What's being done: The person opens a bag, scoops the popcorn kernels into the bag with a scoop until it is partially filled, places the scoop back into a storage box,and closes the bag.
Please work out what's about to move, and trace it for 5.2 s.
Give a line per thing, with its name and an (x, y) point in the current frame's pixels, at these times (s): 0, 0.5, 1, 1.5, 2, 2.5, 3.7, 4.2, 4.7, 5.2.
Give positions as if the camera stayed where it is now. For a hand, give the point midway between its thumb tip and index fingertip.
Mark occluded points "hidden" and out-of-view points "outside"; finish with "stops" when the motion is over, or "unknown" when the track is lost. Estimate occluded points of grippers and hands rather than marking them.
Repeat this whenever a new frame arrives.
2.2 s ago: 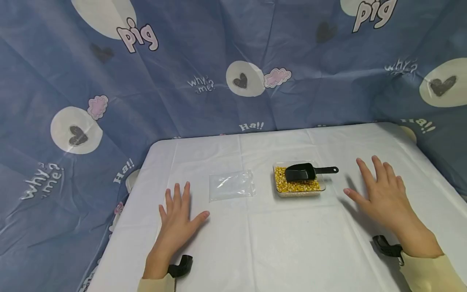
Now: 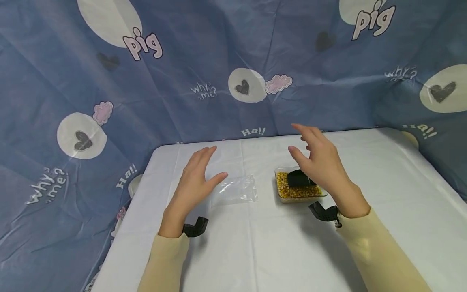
left hand: (216, 161) (222, 169) (228, 177) (233, 185) (232, 188) (229, 191) (229, 195) (230, 195) (229, 191) (232, 187)
right hand: (286, 137) (270, 145) (260, 154) (250, 167) (242, 180) (239, 189) (245, 187) (241, 185) (238, 190) (240, 187)

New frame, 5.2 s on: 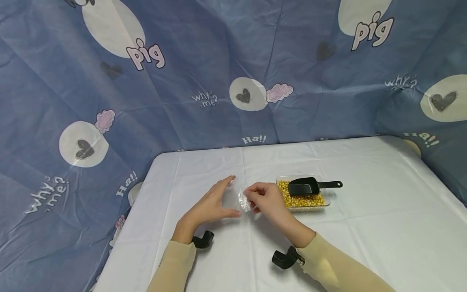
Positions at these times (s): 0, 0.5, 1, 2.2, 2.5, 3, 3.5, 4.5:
right hand: (241, 195) (245, 190) (242, 189) (234, 199) (234, 202) (235, 200) stops

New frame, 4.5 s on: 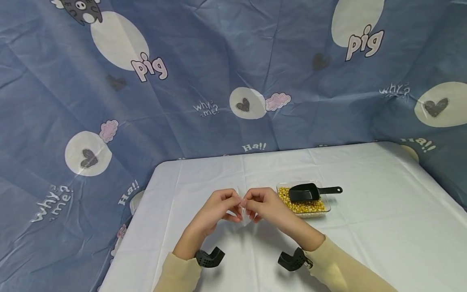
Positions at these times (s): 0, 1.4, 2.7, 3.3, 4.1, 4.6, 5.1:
clear plastic zip bag: (244, 210) (244, 214) (243, 214) (242, 207) (241, 203) (242, 204) (243, 200)
left hand: (236, 203) (237, 203) (236, 201) (229, 201) (219, 201) (216, 203) (223, 197)
right hand: (238, 205) (242, 206) (243, 203) (245, 202) (253, 198) (257, 198) (255, 192)

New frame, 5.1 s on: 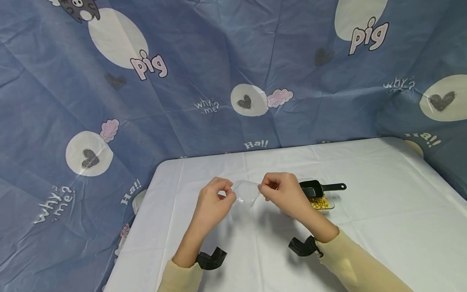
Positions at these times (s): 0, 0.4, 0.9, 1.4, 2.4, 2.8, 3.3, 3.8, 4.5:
left hand: (226, 196) (228, 195) (228, 190) (246, 188) (251, 191) (249, 190) (246, 187) stops

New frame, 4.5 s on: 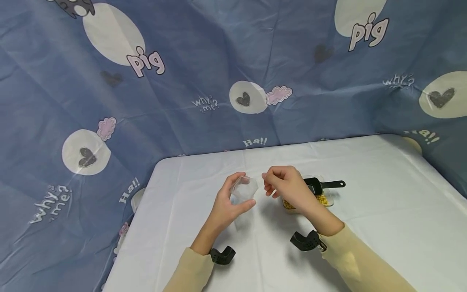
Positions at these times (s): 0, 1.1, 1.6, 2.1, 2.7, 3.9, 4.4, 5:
black plastic scoop: (314, 186) (314, 186) (314, 186) (312, 191) (311, 190) (318, 191) (323, 189) (326, 189)
right hand: (260, 181) (285, 182) (304, 181) (321, 182) (324, 186) (332, 186) (337, 182) (333, 180)

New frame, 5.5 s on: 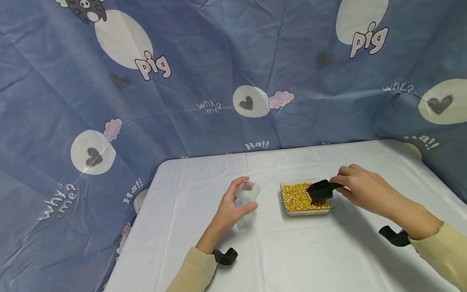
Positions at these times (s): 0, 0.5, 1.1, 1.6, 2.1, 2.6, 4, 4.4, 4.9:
black plastic scoop: (324, 191) (320, 193) (316, 194) (312, 194) (311, 194) (311, 193) (306, 187) (302, 184) (294, 184)
right hand: (331, 188) (327, 194) (321, 196) (316, 196) (317, 195) (317, 194) (313, 189) (309, 186) (302, 184)

